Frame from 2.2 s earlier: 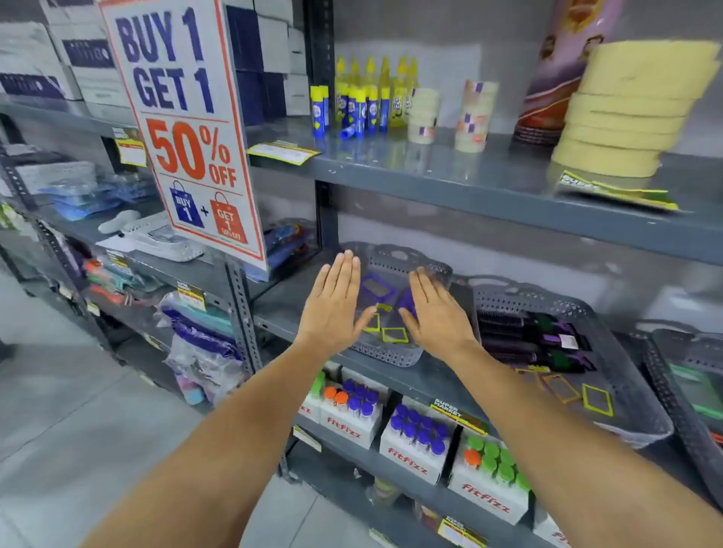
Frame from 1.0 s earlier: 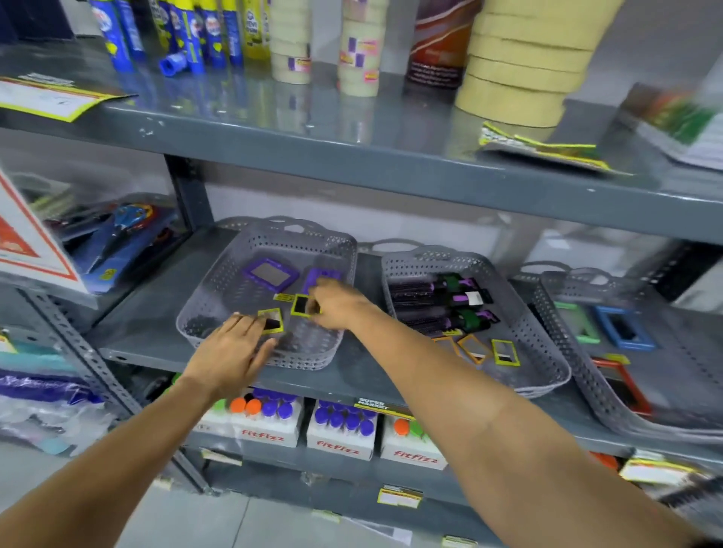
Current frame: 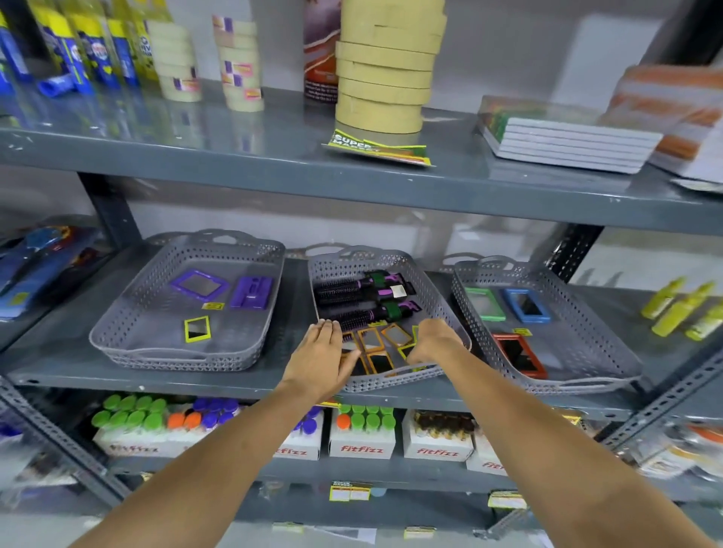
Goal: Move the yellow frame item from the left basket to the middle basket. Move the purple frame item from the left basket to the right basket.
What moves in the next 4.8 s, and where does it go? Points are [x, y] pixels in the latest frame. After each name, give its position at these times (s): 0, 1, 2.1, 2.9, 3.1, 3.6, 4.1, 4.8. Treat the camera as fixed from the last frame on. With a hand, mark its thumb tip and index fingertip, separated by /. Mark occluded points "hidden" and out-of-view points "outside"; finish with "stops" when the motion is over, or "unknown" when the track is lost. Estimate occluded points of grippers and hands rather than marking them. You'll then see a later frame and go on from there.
small yellow-framed mirror: [198, 329] hidden [209, 306] [435, 320] [432, 346] [425, 354] stops
left hand: [356, 346]/[335, 318] [229, 320]/[216, 313] [158, 335]/[149, 351] [337, 324]/[328, 314] [329, 331]/[323, 308] [327, 337]/[319, 310] [284, 304]/[273, 288] [147, 342]/[137, 334]
right hand: [416, 361]/[426, 353] [291, 292]/[317, 288] [209, 316]/[219, 306] [437, 331]/[447, 326] [441, 351]/[444, 336] [438, 356]/[439, 346] [369, 303]/[390, 301] [194, 297]/[219, 277]

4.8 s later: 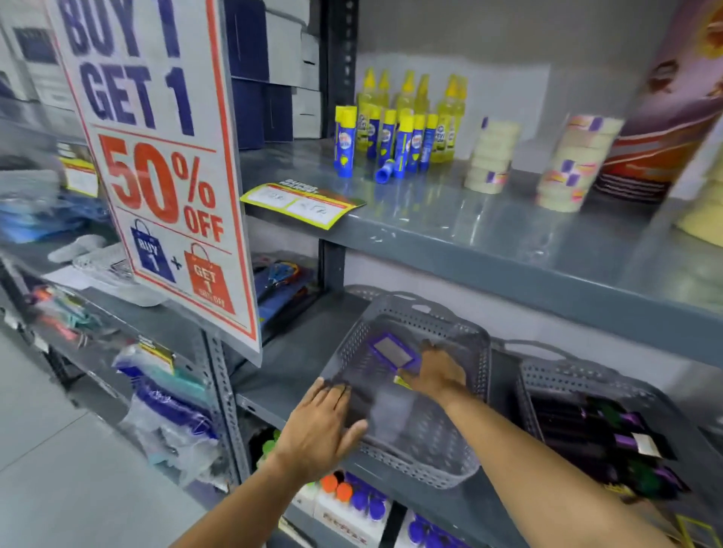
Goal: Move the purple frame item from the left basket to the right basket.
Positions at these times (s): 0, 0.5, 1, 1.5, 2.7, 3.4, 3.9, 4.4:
purple-framed mirror: [393, 351] [393, 358] [498, 338] outside hidden hidden hidden hidden
purple-framed mirror: [452, 380] [452, 380] [452, 380] [452, 380] [452, 380] [433, 369] [436, 366] [496, 342]
left hand: [363, 422]/[347, 401] [364, 418]/[359, 392] [429, 429]/[402, 393] outside/[664, 509] [590, 506]/[525, 434] [369, 412]/[345, 370] [366, 414]/[347, 374] [428, 422]/[401, 375]
right hand: [397, 373]/[420, 355] [385, 380]/[403, 370] [499, 364]/[517, 355] outside outside [420, 371]/[441, 369] [410, 379]/[436, 380] [509, 349]/[511, 350]

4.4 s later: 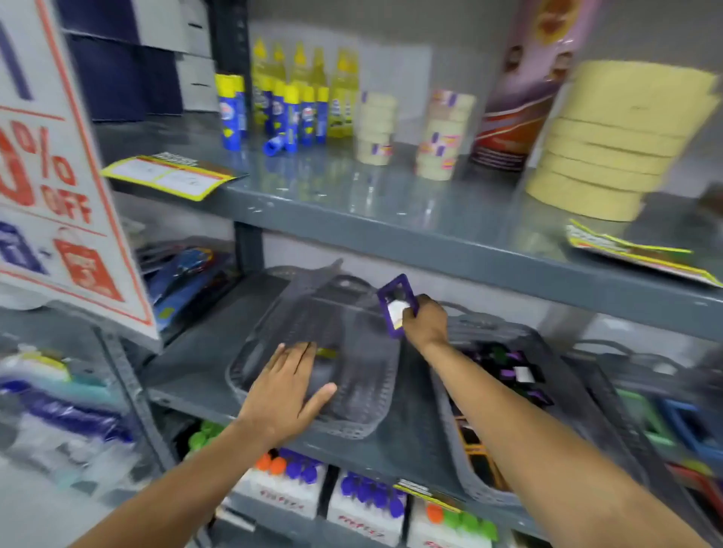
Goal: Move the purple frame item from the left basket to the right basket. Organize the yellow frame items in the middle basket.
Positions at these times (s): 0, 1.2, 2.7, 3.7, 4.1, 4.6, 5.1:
purple-framed mirror: [398, 304] outside outside stops
grey basket with large colourful mirrors: [667, 441] [667, 441] [667, 441] [667, 441] [667, 441] [694, 461] [708, 463]
left hand: [331, 381]/[310, 345] [638, 514]/[587, 470] [451, 434]/[435, 407] [449, 422]/[434, 391] [671, 462]/[623, 406] outside/[672, 465] [708, 499]/[658, 447]
right hand: [408, 309]/[411, 310] outside [616, 441]/[598, 423] [615, 475]/[604, 431] outside outside outside

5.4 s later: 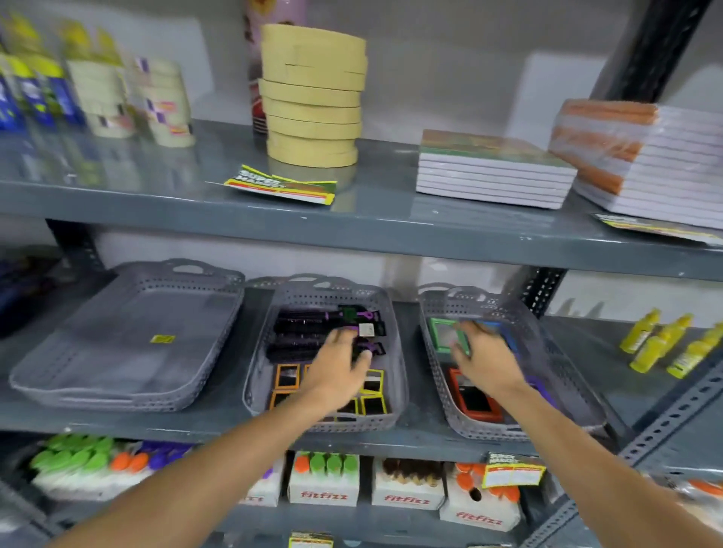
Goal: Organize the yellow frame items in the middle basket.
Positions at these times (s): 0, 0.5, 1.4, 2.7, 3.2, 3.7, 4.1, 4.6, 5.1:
left hand: [367, 349]/[356, 332] [294, 367]/[270, 331] stops
right hand: [453, 344]/[457, 326] [348, 379]/[345, 376] [359, 364]/[365, 353] [343, 380]/[346, 374] [344, 384]/[348, 381] [345, 410]/[344, 399] [340, 409]/[339, 402] [364, 410]/[373, 397] [366, 410]/[375, 395]

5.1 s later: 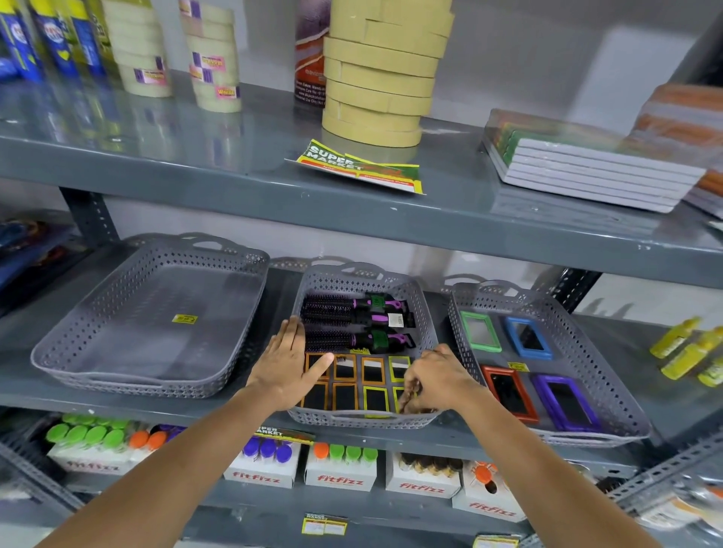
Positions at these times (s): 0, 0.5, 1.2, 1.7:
left hand: [331, 356]/[299, 317] [330, 356]/[300, 318] [336, 367]/[322, 333] [365, 410]/[366, 405]
right hand: [402, 406]/[410, 391] [402, 376]/[402, 376] [479, 379]/[481, 373] [512, 429]/[520, 437]

